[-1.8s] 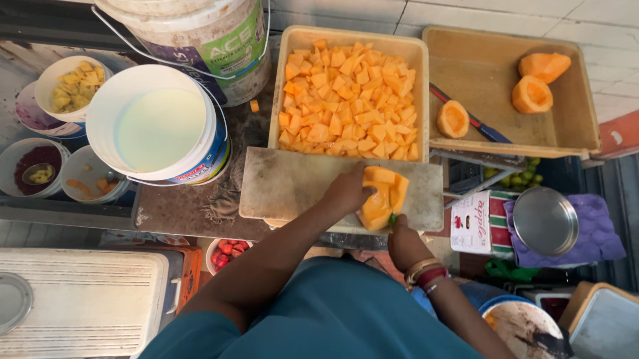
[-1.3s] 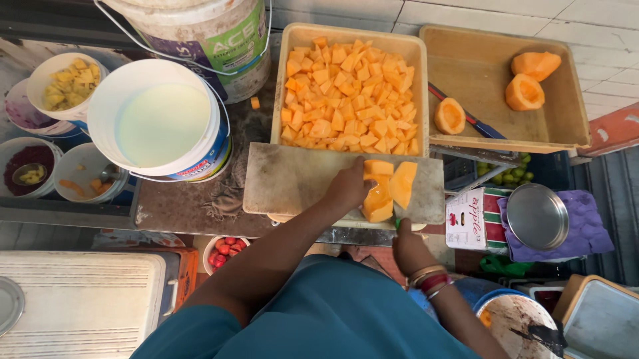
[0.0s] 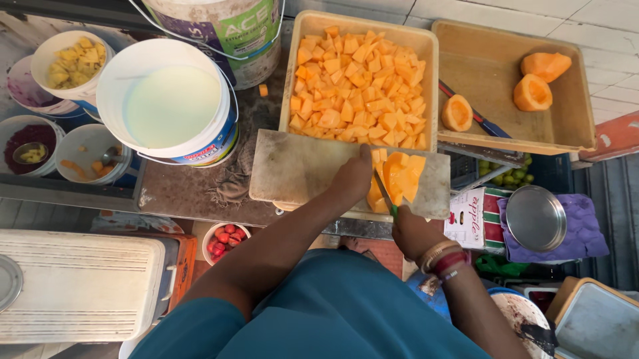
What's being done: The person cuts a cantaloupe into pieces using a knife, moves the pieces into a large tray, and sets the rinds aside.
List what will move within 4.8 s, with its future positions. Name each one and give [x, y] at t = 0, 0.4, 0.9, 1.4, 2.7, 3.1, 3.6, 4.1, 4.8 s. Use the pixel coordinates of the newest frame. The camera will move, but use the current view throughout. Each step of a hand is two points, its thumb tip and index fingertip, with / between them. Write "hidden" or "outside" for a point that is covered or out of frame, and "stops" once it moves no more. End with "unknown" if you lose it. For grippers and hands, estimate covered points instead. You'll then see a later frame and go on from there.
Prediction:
green-handled knife: [384, 193] [384, 210] [377, 200] [382, 195] [362, 173] [344, 193] [351, 188] [447, 192] [389, 174]
peeled cantaloupe section: [393, 182] [389, 183] [394, 175] [409, 175] stops
curved cantaloupe slice: hidden hidden [363, 187] [339, 181] [340, 170] [332, 175] [337, 168] hidden hidden
curved cantaloupe slice: hidden hidden hidden hidden hidden hidden hidden [389, 176] [352, 171]
left hand: [365, 167]/[362, 152] [382, 171]/[375, 141] [366, 169]/[369, 150] [336, 148]/[334, 143] [328, 202]/[318, 169] [313, 201]/[313, 172] [313, 193]/[309, 175] [411, 118]/[407, 90] [341, 198]/[332, 177]
right hand: [399, 225]/[403, 220] [386, 229]/[391, 219] [383, 231]/[380, 222] [383, 223]/[386, 222] [367, 216]/[371, 209] [358, 218]/[362, 209] [360, 221]/[363, 209] [432, 230]/[436, 225] [393, 223]/[400, 210]

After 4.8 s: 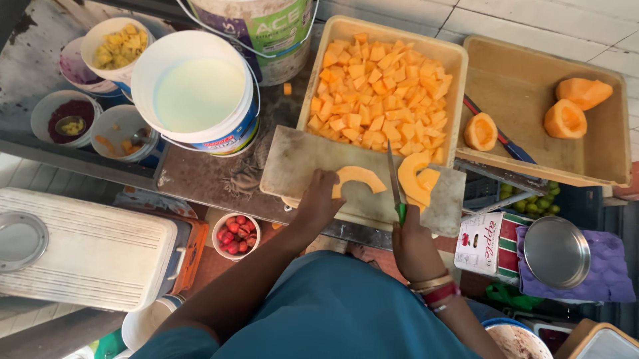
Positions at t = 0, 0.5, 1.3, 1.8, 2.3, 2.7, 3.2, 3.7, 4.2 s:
green-handled knife: [395, 183] [379, 187] [346, 197] [407, 199] [461, 216] [446, 199] [384, 192] [376, 194] [365, 199]
curved cantaloupe slice: hidden hidden hidden hidden hidden [390, 191] [372, 177] [370, 174] [367, 174]
left hand: [345, 201]/[337, 179] [340, 202]/[333, 173] [329, 203]/[323, 190] [361, 209]/[360, 173] [434, 159]/[410, 139] [393, 186]/[395, 164] [374, 210]/[359, 167] [354, 200]/[352, 174] [339, 193]/[334, 185]
right hand: [394, 232]/[402, 220] [378, 234]/[384, 226] [363, 226]/[368, 220] [403, 236]/[409, 232] [442, 248]/[447, 243] [434, 235]/[440, 227] [396, 221]/[400, 213] [390, 225]/[395, 215] [376, 231]/[378, 222]

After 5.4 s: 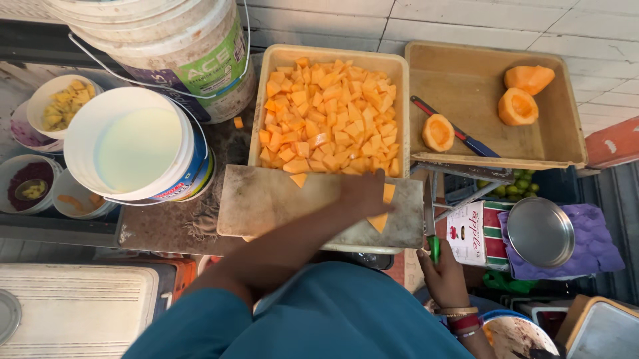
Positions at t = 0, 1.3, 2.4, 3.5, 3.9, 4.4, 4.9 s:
green-handled knife: [430, 217] [342, 215] [357, 157] [485, 95] [523, 80] [375, 150] [335, 190]
peeled cantaloupe section: [381, 207] [330, 201] hidden hidden hidden hidden hidden
hollow peeled cantaloupe half: [518, 107] [518, 107] [518, 107] [512, 105] [491, 118] [338, 182] [327, 187]
left hand: [394, 208]/[377, 177] [322, 214]/[314, 210] [359, 143]/[337, 113] [320, 188]/[316, 174] [335, 187]/[330, 175] [336, 181]/[316, 166] [317, 194]/[302, 183]
right hand: [420, 251]/[428, 245] [360, 245]/[365, 239] [358, 163]/[366, 157] [492, 115]/[504, 112] [487, 109]/[502, 112] [361, 186]/[367, 178] [351, 225]/[355, 209]

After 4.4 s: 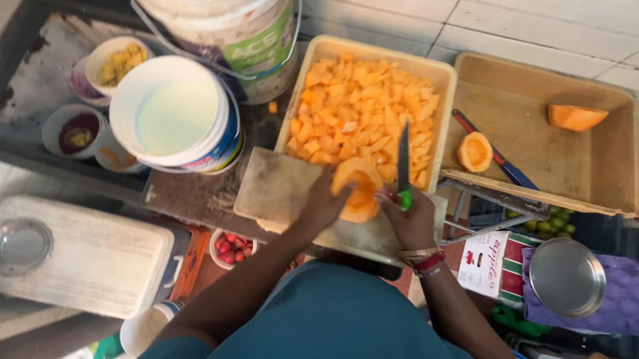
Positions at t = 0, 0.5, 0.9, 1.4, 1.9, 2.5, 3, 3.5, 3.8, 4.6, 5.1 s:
green-handled knife: [403, 165] [353, 196] [349, 194] [356, 216] [347, 201] [325, 200] [339, 221] [357, 223] [331, 195] [310, 204] [289, 209]
peeled cantaloupe quarter: hidden hidden hidden [322, 192] [323, 191] [321, 189] [313, 197] [312, 190] [300, 185] [296, 188] [295, 186]
left hand: [356, 186]/[340, 166] [334, 194]/[322, 179] [331, 191]/[322, 177] [318, 193]/[308, 173] [316, 189]/[307, 175] [315, 186]/[308, 169] [318, 186]/[306, 157] [301, 167]/[298, 162] [294, 184]/[283, 172] [272, 207]/[266, 194] [273, 205]/[267, 185]
right hand: [380, 199]/[389, 191] [361, 235]/[368, 220] [358, 218]/[368, 216] [360, 255]/[367, 246] [345, 237]/[352, 231] [333, 227]/[341, 223] [347, 263]/[352, 251] [353, 264]/[359, 256] [333, 231]/[341, 224] [315, 231]/[323, 223] [295, 234]/[303, 225]

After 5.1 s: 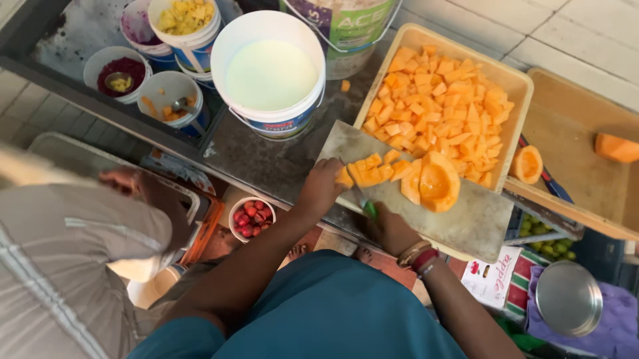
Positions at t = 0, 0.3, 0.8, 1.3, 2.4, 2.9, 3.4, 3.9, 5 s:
green-handled knife: [359, 193] [428, 207] [476, 225] [446, 196] [429, 195] [493, 226] [490, 224] [431, 181] [408, 223]
hollow peeled cantaloupe half: [438, 182] [438, 182] [438, 182] [438, 182] [438, 182] [438, 182] [429, 197] [412, 191] [419, 188]
peeled cantaloupe quarter: [369, 172] [391, 169] hidden hidden hidden hidden hidden hidden hidden
left hand: [343, 187]/[340, 167] [392, 189]/[382, 148] [447, 138]/[446, 107] [411, 190]/[410, 165] [409, 215]/[404, 170] [447, 144]/[459, 120] [432, 193]/[435, 180] [410, 181]/[399, 173] [409, 180]/[400, 167]
right hand: [365, 218]/[371, 211] [417, 245]/[421, 242] [453, 258]/[459, 256] [438, 236]/[446, 229] [426, 235]/[436, 229] [463, 253]/[470, 255] [462, 252]/[466, 253] [428, 219]/[439, 215] [406, 245]/[415, 238]

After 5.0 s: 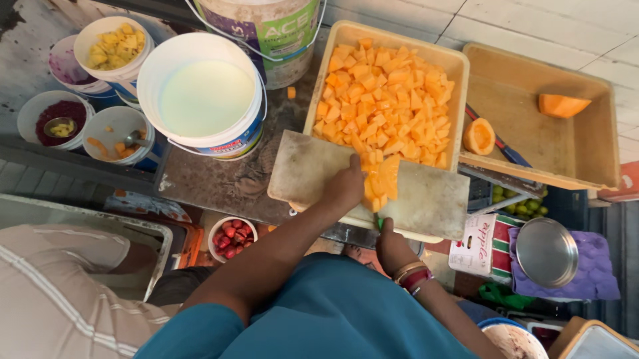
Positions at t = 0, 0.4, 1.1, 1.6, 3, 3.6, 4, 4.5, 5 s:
green-handled knife: [377, 215] [400, 233] [369, 194] [358, 191] [390, 198] [465, 211] [467, 209] [457, 194] [421, 183]
hollow peeled cantaloupe half: [379, 179] [376, 185] [365, 174] [366, 178] [372, 176] [403, 175] [403, 175] [410, 166] [387, 178]
left hand: [367, 174]/[357, 163] [379, 175]/[382, 152] [343, 173]/[333, 158] [334, 172]/[325, 164] [355, 194]/[339, 164] [403, 134]/[406, 109] [414, 107]/[411, 86] [412, 184]/[402, 157] [383, 190]/[385, 167]
right hand: [380, 237]/[387, 229] [409, 268]/[415, 258] [378, 214]/[383, 208] [367, 220]/[373, 215] [390, 234]/[396, 229] [447, 242]/[455, 235] [451, 239]/[459, 231] [445, 228]/[450, 222] [424, 222]/[429, 209]

